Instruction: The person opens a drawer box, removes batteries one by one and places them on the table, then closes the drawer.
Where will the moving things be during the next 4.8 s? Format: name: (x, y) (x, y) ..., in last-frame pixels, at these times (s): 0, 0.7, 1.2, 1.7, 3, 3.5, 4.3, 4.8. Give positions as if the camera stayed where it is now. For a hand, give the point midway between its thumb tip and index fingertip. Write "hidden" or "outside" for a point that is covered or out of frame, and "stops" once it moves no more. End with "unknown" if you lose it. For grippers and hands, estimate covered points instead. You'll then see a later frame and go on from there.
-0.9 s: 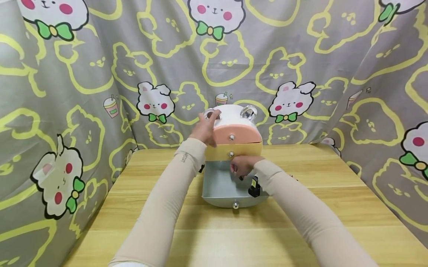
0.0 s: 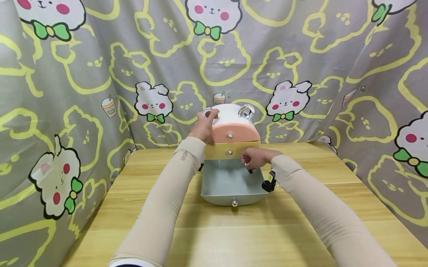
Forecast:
small black battery: (244, 162) (262, 157) (273, 164) (278, 176) (281, 188) stops
right hand: (247, 167) (263, 165) (274, 171) (280, 180) (281, 186) (281, 186) (272, 199) (251, 215)

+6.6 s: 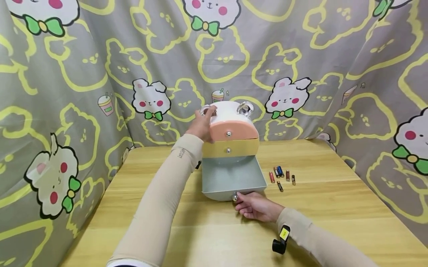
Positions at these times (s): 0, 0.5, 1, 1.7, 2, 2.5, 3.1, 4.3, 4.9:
gray-blue drawer with silver knob: (233, 179) (234, 178) (232, 176) (232, 173) (232, 172) (231, 171) (230, 169) (229, 166) (228, 164)
right hand: (236, 200) (233, 201) (231, 196) (230, 190) (231, 188) (230, 185) (229, 179) (228, 172) (227, 169)

